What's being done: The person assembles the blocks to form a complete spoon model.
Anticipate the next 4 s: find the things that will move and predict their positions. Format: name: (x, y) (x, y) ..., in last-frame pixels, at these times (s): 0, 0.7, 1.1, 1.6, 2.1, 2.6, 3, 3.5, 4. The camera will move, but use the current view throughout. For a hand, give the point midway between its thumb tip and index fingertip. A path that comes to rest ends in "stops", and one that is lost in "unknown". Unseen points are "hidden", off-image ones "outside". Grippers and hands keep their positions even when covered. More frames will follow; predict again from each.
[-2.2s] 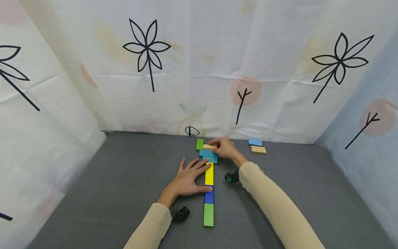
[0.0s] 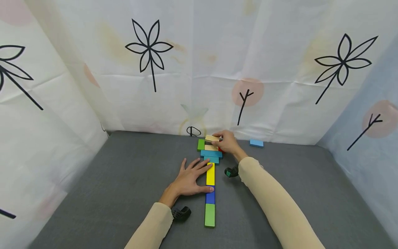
light blue block: (256, 143) (256, 143) (256, 143) (256, 143) (256, 143) (256, 144) (234, 141) (213, 136) (212, 137)
right hand: (212, 140) (211, 141) (212, 142) (212, 142) (236, 139) (258, 144) (236, 142) (215, 137) (213, 137)

